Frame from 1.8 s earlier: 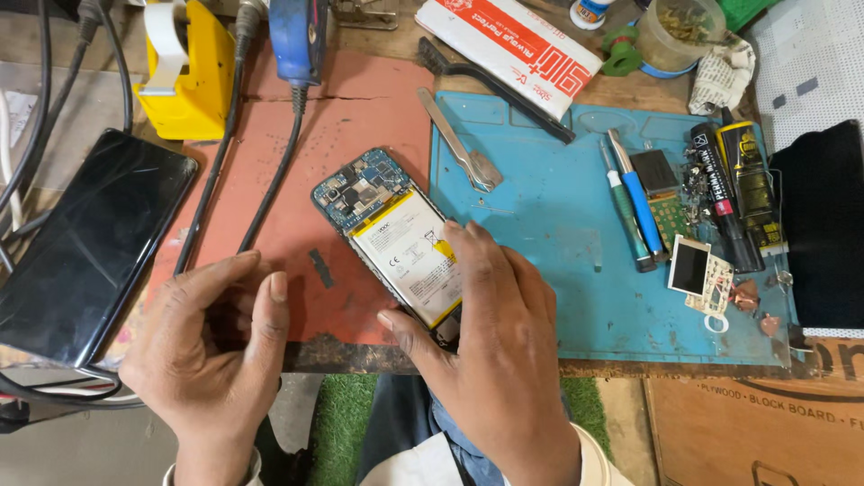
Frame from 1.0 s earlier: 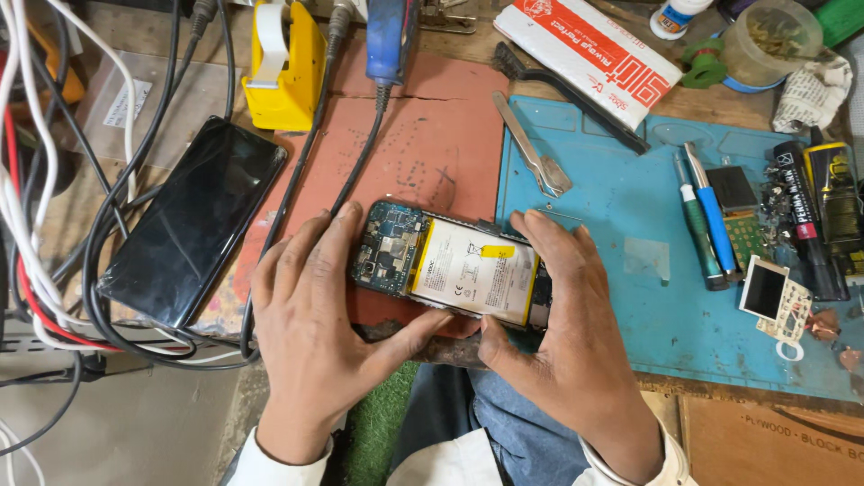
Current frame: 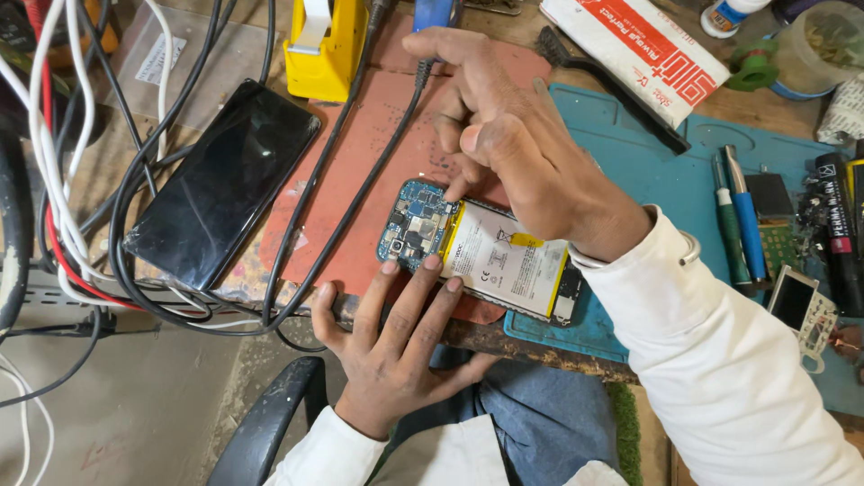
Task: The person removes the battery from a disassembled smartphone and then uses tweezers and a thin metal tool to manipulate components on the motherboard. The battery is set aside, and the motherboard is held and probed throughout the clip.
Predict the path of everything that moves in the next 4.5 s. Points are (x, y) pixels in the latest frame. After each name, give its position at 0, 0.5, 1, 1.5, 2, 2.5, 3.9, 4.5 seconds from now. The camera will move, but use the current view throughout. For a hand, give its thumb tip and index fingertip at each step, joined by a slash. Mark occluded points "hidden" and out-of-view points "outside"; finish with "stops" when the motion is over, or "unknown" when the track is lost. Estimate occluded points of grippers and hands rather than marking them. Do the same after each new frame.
white and yellow phone battery: (504, 259) (504, 259) (504, 259) (497, 262) (502, 244) (612, 184) (512, 140) (512, 140)
right hand: (477, 133)/(421, 43) (459, 151)/(400, 55) (491, 162)/(477, 117) (518, 231)/(521, 212) (540, 210)/(554, 204) (679, 149)/(699, 146) (509, 178)/(483, 59) (475, 191)/(439, 63)

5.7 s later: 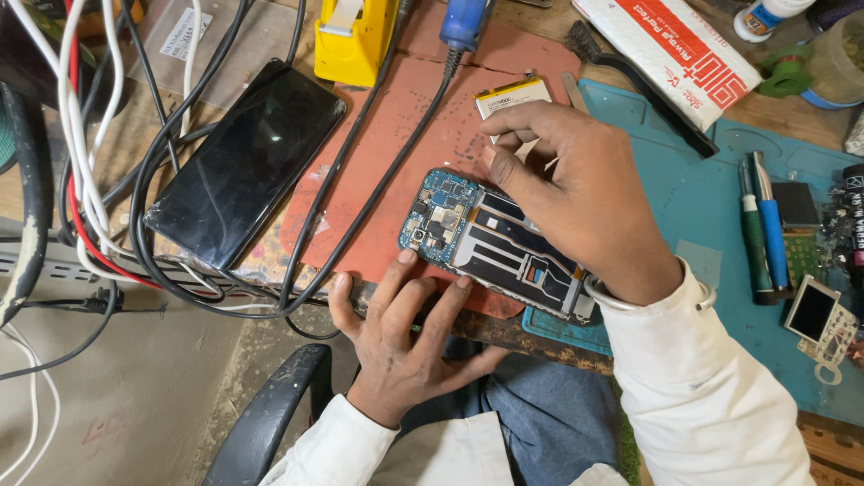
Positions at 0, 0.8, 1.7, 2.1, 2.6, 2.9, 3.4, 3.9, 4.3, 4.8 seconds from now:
white and yellow phone battery: (521, 119) (521, 119) (521, 119) (521, 119) (521, 119) (521, 119) (521, 119) (521, 119) (521, 119) (540, 141)
blue phone motherboard: (437, 216) (437, 216) (437, 216) (437, 216) (438, 215) (438, 215) (439, 210) (474, 197) (599, 187) (630, 182)
curved metal tweezers: (575, 97) (576, 112) (572, 242) (550, 228) (534, 223) (537, 218) (543, 218) (589, 220) (706, 235) (718, 245)
left hand: (509, 348)/(466, 282) (460, 280)/(373, 223) (457, 247)/(382, 179) (456, 246)/(387, 184) (456, 246)/(387, 185) (457, 250)/(385, 185) (477, 257)/(363, 181) (488, 264)/(363, 179) (513, 274)/(413, 177) (564, 199)/(529, 56)
right hand: (487, 153)/(488, 128) (580, 136)/(601, 118) (535, 253)/(560, 223) (513, 245)/(535, 215) (525, 227)/(530, 210) (527, 219)/(537, 200) (540, 216)/(559, 194) (589, 219)/(614, 193) (711, 237)/(735, 217) (732, 247)/(759, 238)

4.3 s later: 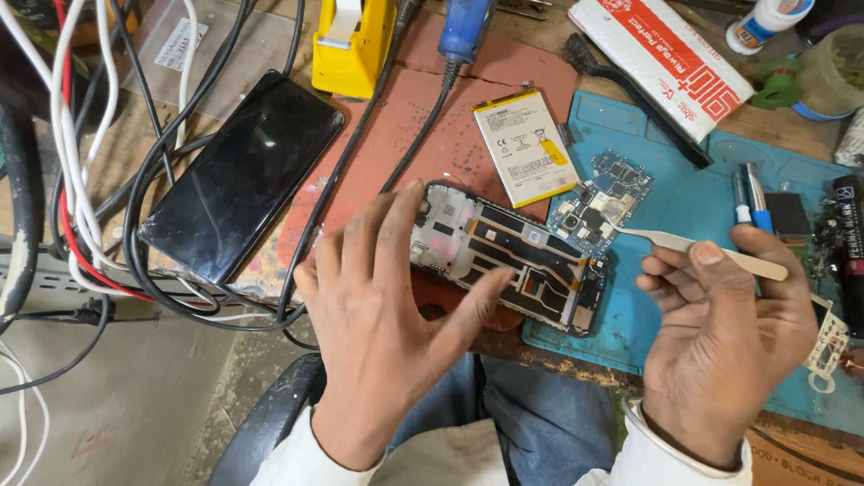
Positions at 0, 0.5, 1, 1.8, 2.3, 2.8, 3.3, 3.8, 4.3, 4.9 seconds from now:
opened smartphone chassis: (502, 258) (502, 258) (502, 258) (502, 258) (503, 259) (508, 262) (483, 194) (505, 122) (490, 128) (490, 128)
white and yellow phone battery: (527, 147) (539, 154) (536, 151) (518, 255) (525, 264) (531, 269) (505, 192) (521, 119) (509, 120) (509, 120)
blue phone motherboard: (601, 203) (627, 198) (618, 200) (676, 191) (651, 198) (634, 209) (630, 210) (619, 215) (583, 227) (481, 251)
curved metal tweezers: (702, 251) (713, 261) (714, 262) (750, 261) (736, 259) (726, 267) (720, 268) (712, 268) (684, 268) (586, 274)
left hand: (512, 285)/(414, 186) (564, 211)/(533, 68) (535, 202)/(521, 61) (559, 297)/(481, 181) (526, 333)/(529, 181) (528, 340)/(554, 215) (522, 249)/(501, 138) (542, 162)/(498, 92) (499, 248)/(476, 177) (496, 317)/(448, 192)
right hand: (707, 254)/(731, 235) (727, 264)/(754, 255) (719, 269)/(749, 258) (774, 268)/(791, 257) (752, 271)/(773, 260) (744, 271)/(767, 258) (739, 273)/(759, 260) (727, 273)/(752, 258) (701, 275)/(724, 257) (581, 273)/(612, 255)

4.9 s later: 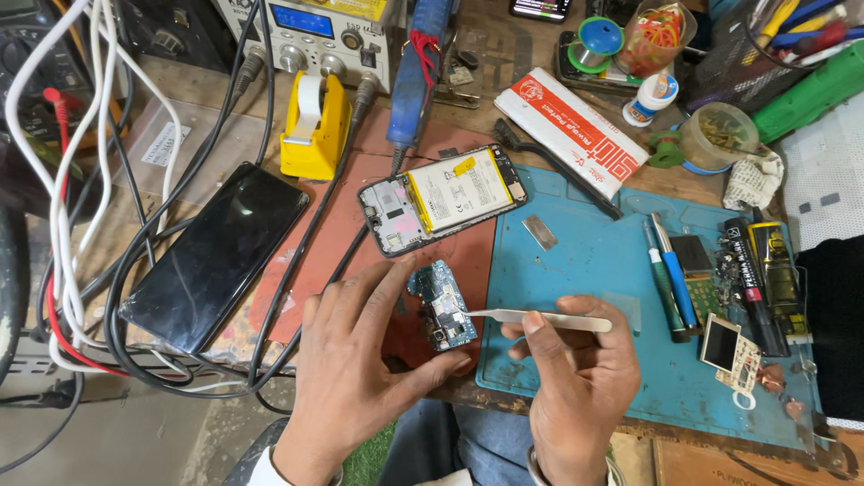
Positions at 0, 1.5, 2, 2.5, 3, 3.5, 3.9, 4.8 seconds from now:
blue phone motherboard: (443, 305) (424, 325) stops
curved metal tweezers: (540, 319) (547, 323) (541, 329) (538, 332) (536, 333) (537, 333) (535, 334) (548, 336)
left hand: (461, 365)/(409, 256) (417, 370)/(384, 264) (409, 361)/(401, 281) (408, 361)/(401, 287) (406, 362)/(398, 292) (408, 362)/(401, 291) (408, 362)/(401, 292) (427, 356)/(414, 292)
right hand: (535, 319)/(560, 300) (548, 327)/(581, 303) (536, 333)/(574, 311) (532, 334)/(568, 315) (532, 337)/(565, 315) (534, 335)/(568, 314) (532, 336)/(561, 315) (550, 334)/(558, 322)

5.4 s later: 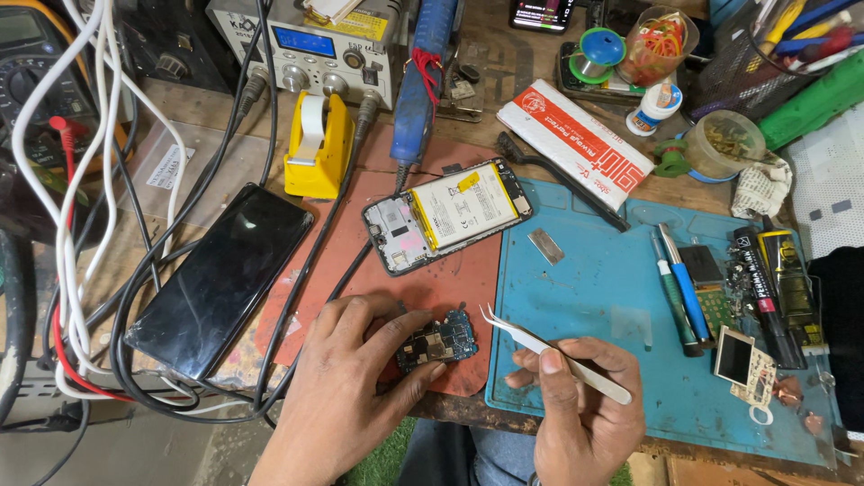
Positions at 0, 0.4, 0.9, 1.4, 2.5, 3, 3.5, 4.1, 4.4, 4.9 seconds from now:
right hand: (555, 353)/(567, 342) (554, 356)/(559, 336) (551, 356)/(547, 338) (552, 356)/(548, 337) (551, 361)/(547, 342) (546, 356)/(545, 341) (553, 355)/(547, 338) (550, 358)/(543, 343) stops

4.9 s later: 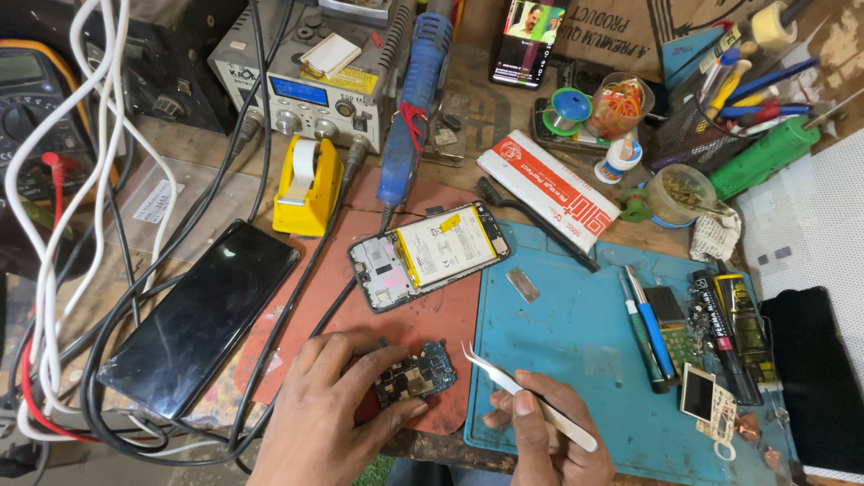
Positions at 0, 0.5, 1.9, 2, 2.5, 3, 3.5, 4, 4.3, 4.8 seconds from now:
curved metal tweezers: (529, 400) (529, 401) (518, 393) (518, 394) (529, 396) (512, 396) (515, 415) (504, 422) (504, 418) (517, 425)
left hand: (418, 409)/(403, 349) (414, 411)/(398, 348) (418, 424)/(397, 346) (422, 437)/(397, 344) (423, 440)/(406, 312) (401, 443)/(420, 312) (424, 441)/(368, 323) (435, 442)/(405, 335) stops
right hand: (525, 394)/(524, 380) (529, 395)/(523, 380) (503, 399)/(519, 369) (505, 402)/(520, 373) (506, 397)/(524, 372) (492, 396)/(516, 380) (500, 399)/(499, 369) (476, 409)/(490, 377) (476, 410)/(494, 375) (481, 406)/(493, 383)

